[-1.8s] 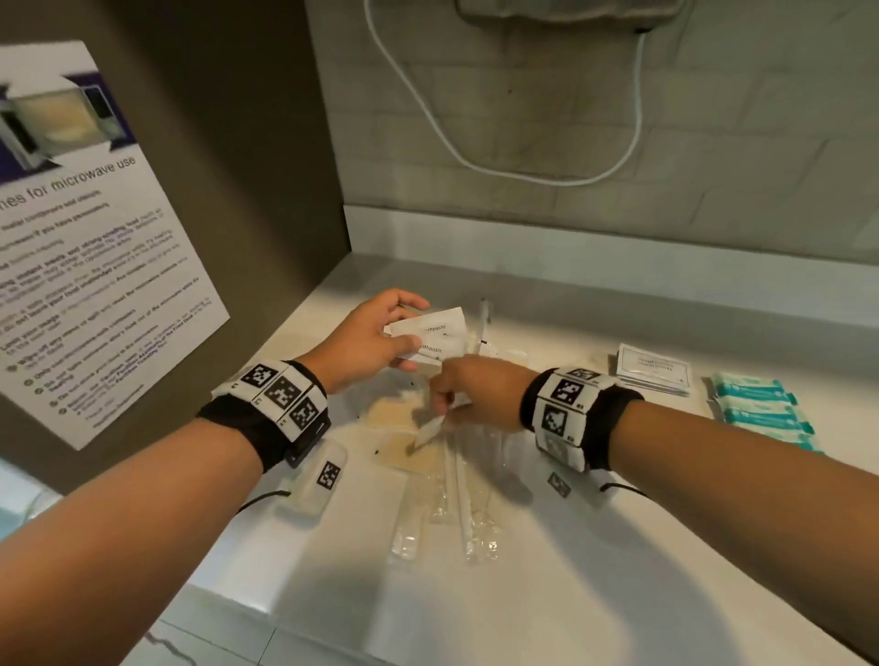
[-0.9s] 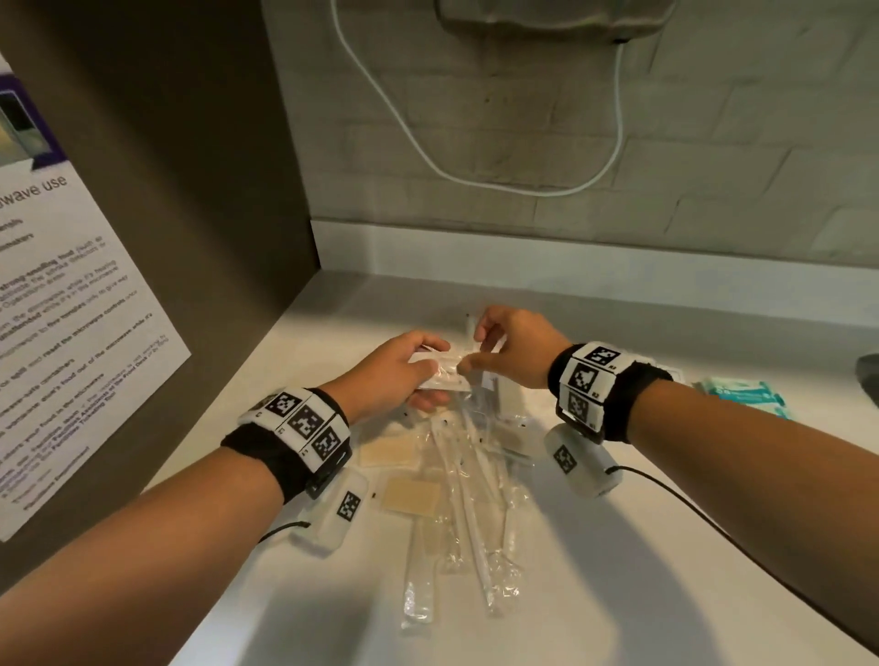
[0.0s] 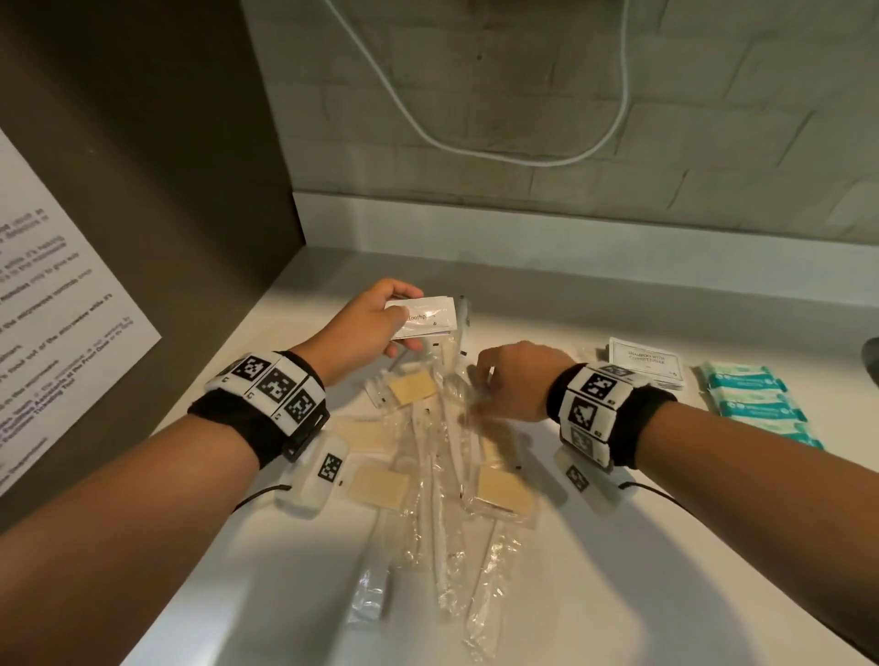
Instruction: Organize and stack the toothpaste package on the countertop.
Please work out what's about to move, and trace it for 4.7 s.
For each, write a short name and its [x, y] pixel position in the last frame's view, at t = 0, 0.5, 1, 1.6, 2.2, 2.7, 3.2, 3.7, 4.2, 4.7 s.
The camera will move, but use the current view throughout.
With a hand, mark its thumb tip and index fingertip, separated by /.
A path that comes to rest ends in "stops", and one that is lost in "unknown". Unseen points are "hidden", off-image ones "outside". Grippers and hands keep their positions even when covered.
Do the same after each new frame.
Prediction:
stack of white toothpaste sachets: [423, 317] [394, 330] [407, 321] [370, 306] [311, 312] [290, 325] [324, 339] [507, 357] [629, 454] [647, 493]
white toothpaste sachet: hidden hidden hidden hidden hidden hidden [378, 316] [541, 395] hidden hidden
left hand: [402, 310]/[422, 297] [370, 324]/[394, 310] [382, 318]/[409, 302] [360, 307]/[378, 285] [288, 322]/[313, 293] [272, 332]/[300, 307] [301, 334]/[332, 318] [521, 373]/[539, 354] [634, 471]/[630, 445] [609, 482]/[610, 486]
right hand: [467, 412]/[483, 391] [470, 370]/[464, 343] [495, 362]/[486, 328] [367, 313]/[397, 281] [369, 382]/[375, 378] [355, 371]/[362, 374] [397, 286]/[383, 285] [518, 345]/[514, 318] [643, 463]/[630, 448] [646, 494]/[636, 481]

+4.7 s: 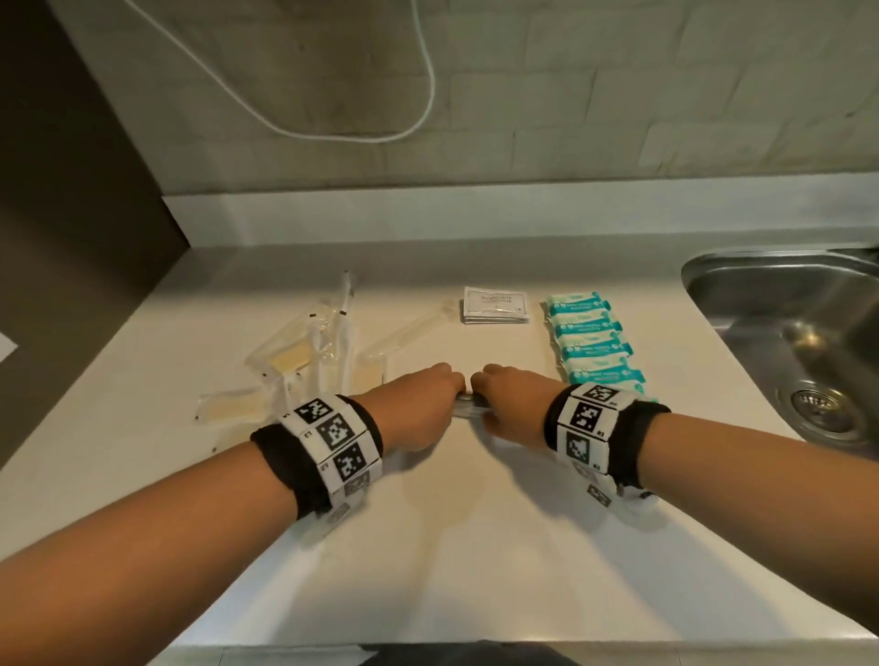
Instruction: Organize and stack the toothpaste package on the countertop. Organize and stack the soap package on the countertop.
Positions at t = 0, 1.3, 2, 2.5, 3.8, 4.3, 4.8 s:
stack of white toothpaste sachets: [468, 404] [484, 372] [486, 358] [497, 346] [514, 345] stops
stack of wrapped beige soaps: hidden hidden hidden hidden [354, 426] [376, 425] [395, 405]
bunch of wrapped white toothbrushes: [338, 336] [338, 336] [338, 336] [338, 336] [343, 338] [317, 328] [338, 383]
left hand: [449, 404]/[455, 409] [486, 372]/[476, 359] [476, 381]/[469, 361] [486, 360]/[483, 345] [361, 342]/[340, 320] [326, 282]/[300, 245] [347, 332]/[333, 309]
right hand: [480, 408]/[478, 400] [518, 378]/[506, 365] [500, 384]/[491, 356] [512, 355]/[515, 341] [349, 435]/[366, 380] [371, 434]/[368, 379] [396, 411]/[402, 375]

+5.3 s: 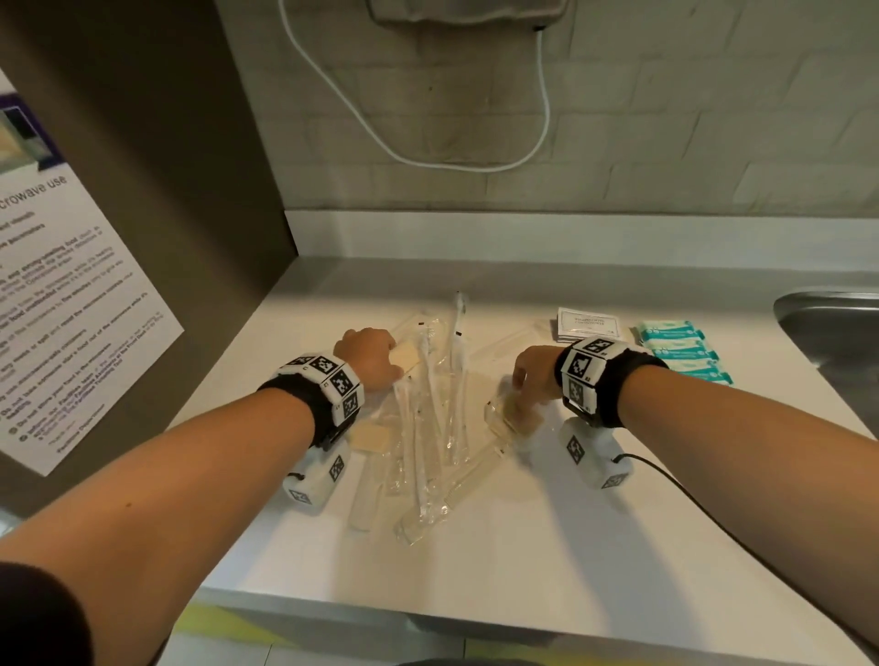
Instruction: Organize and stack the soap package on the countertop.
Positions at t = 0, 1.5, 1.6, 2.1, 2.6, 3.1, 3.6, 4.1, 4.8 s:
stack of wrapped beige soaps: [512, 417] [334, 356] [326, 355] [290, 339] [280, 347] [343, 346] [587, 377] [626, 425] [625, 430]
wrapped beige soap: [371, 438] [371, 438] [371, 438] [364, 429] [350, 410] [377, 367] hidden hidden hidden
left hand: [400, 367]/[392, 346] [340, 345]/[353, 345] [321, 348]/[334, 336] [282, 332]/[293, 318] [271, 344]/[283, 326] [338, 351]/[360, 326] [596, 385]/[590, 362] [609, 438]/[605, 423] [609, 439]/[595, 419]
right hand: [509, 423]/[520, 397] [348, 354]/[335, 335] [348, 348]/[345, 327] [362, 441]/[349, 401] [333, 428]/[354, 391] [371, 388]/[372, 362] [581, 405]/[595, 375] [613, 445]/[623, 413] [628, 445]/[622, 417]

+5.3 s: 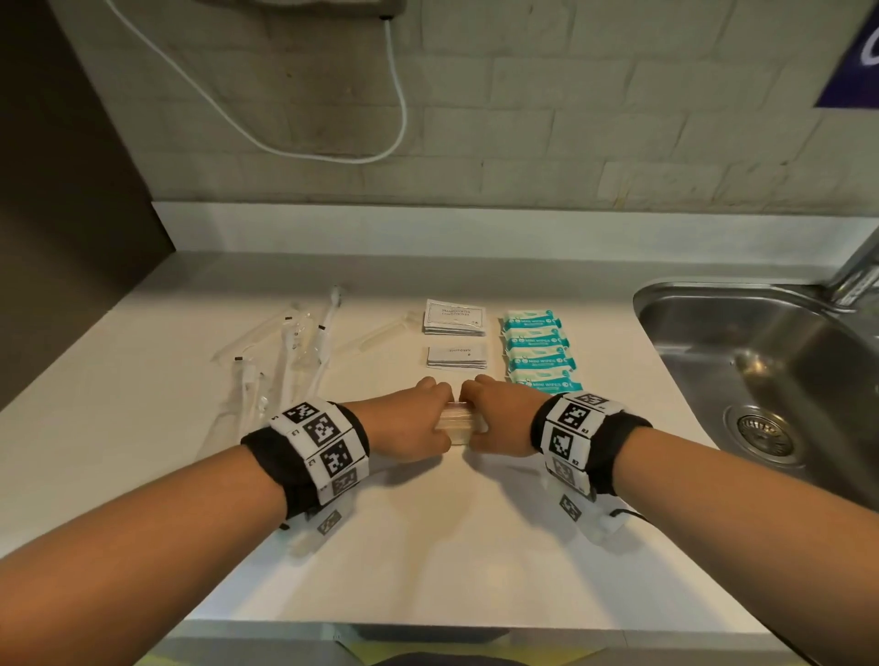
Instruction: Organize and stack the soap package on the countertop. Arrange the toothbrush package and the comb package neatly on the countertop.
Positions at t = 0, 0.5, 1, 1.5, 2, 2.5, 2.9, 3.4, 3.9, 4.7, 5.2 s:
stack of wrapped beige soaps: [459, 423] [453, 412] [457, 393] [454, 395] [458, 394] [457, 393] [463, 397] stops
bunch of wrapped white toothbrushes: [249, 391] [249, 391] [249, 391] [249, 391] [249, 391] [249, 391] [249, 391] [249, 391] [249, 391] [174, 402] [212, 364]
bunch of wrapped white toothbrushes: [310, 357] [310, 357] [310, 357] [310, 357] [310, 357] [310, 357] [310, 357] [313, 351] [333, 332] [332, 340] [349, 335]
left hand: [449, 437]/[445, 417] [443, 423]/[439, 387] [446, 397]/[430, 372] [450, 385]/[436, 380] [452, 415]/[453, 376] [456, 416]/[456, 374] [343, 331]/[338, 321] [301, 349]/[277, 356] [254, 318]/[238, 318] [264, 396]/[232, 389] [268, 367]/[265, 355]
right hand: [465, 440]/[466, 411] [468, 427]/[471, 391] [471, 403]/[479, 390] [461, 394]/[479, 372] [469, 426]/[468, 387] [478, 421]/[474, 391] [412, 376]/[429, 333] [294, 386]/[317, 383] [319, 319]/[325, 336] [314, 338]/[330, 328] [333, 340]/[348, 323]

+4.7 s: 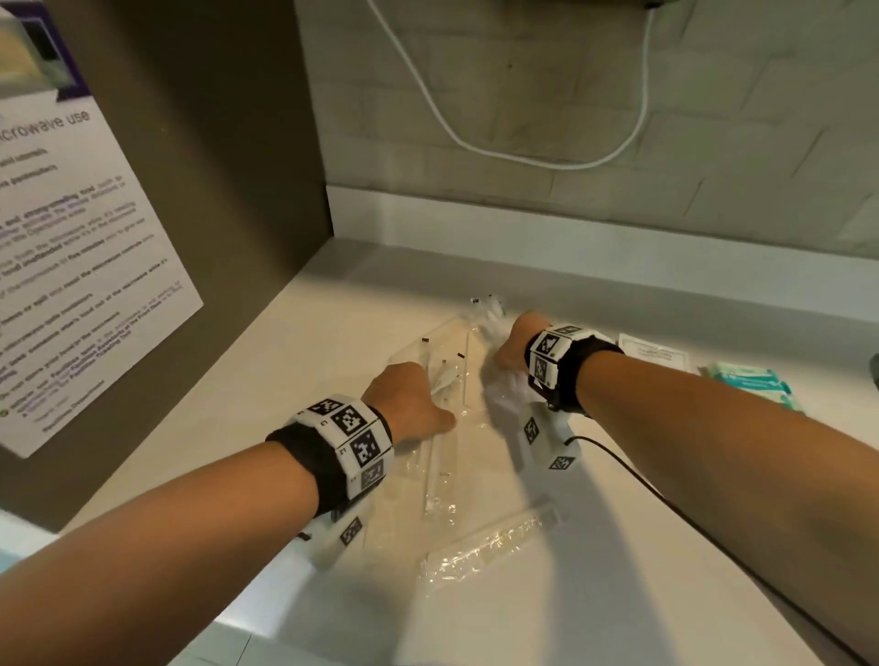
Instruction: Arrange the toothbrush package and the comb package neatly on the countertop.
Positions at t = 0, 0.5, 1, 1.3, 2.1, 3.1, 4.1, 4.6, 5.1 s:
bunch of wrapped white toothbrushes: [439, 439] [454, 392] [385, 342] [293, 336] [310, 334] [309, 318] [316, 325] stops
bunch of wrapped white toothbrushes: [503, 360] [533, 361] [481, 367] [383, 354] [376, 337] [368, 344] [370, 322] stops
comb in clear wrapper: [388, 506] [388, 506] [388, 506] [388, 506] [388, 506] [388, 506] [427, 436] [527, 357] [498, 371]
comb in clear wrapper: hidden hidden hidden hidden hidden hidden hidden [485, 359] [452, 355]
left hand: [452, 418]/[423, 405] [457, 386]/[450, 371] [427, 330]/[403, 314] [345, 327]/[326, 304] [310, 322]/[313, 305] [353, 367]/[369, 329] [429, 356]/[428, 334] [489, 370]/[492, 338] [448, 407]/[463, 374]
right hand: [501, 359]/[511, 348] [532, 368]/[541, 349] [472, 380]/[489, 350] [373, 364]/[401, 329] [392, 326]/[410, 311] [363, 358]/[386, 321] [416, 430]/[440, 428] [523, 340]/[529, 340] [493, 353]/[498, 358]

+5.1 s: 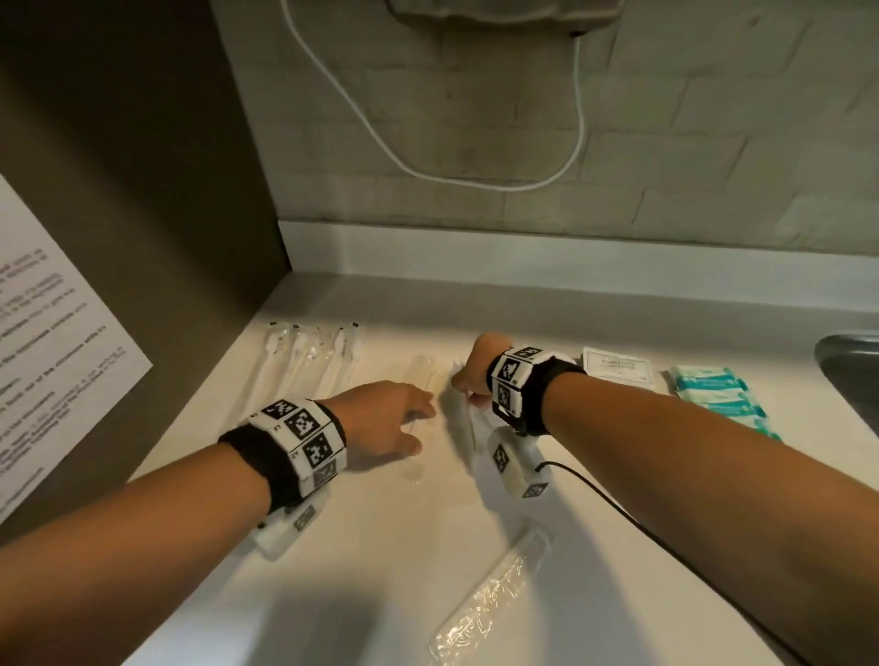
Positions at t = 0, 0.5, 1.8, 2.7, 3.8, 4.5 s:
comb in clear wrapper: [464, 409] [446, 412] [526, 432] [526, 432] [514, 405] [506, 398]
comb in clear wrapper: [490, 596] [490, 596] [532, 432] [532, 401] [533, 391] [531, 388]
comb in clear wrapper: [419, 391] [407, 390] [453, 438] [446, 376] [437, 374] [431, 372]
left hand: [421, 444]/[434, 406] [420, 435]/[429, 398] [505, 407]/[491, 402] [504, 464]/[494, 420] [478, 439]/[468, 413] [468, 441]/[473, 403]
right hand: [461, 383]/[466, 388] [448, 462]/[446, 444] [531, 454]/[525, 423] [521, 445]/[531, 423] [506, 442]/[498, 419] [498, 442]/[498, 427]

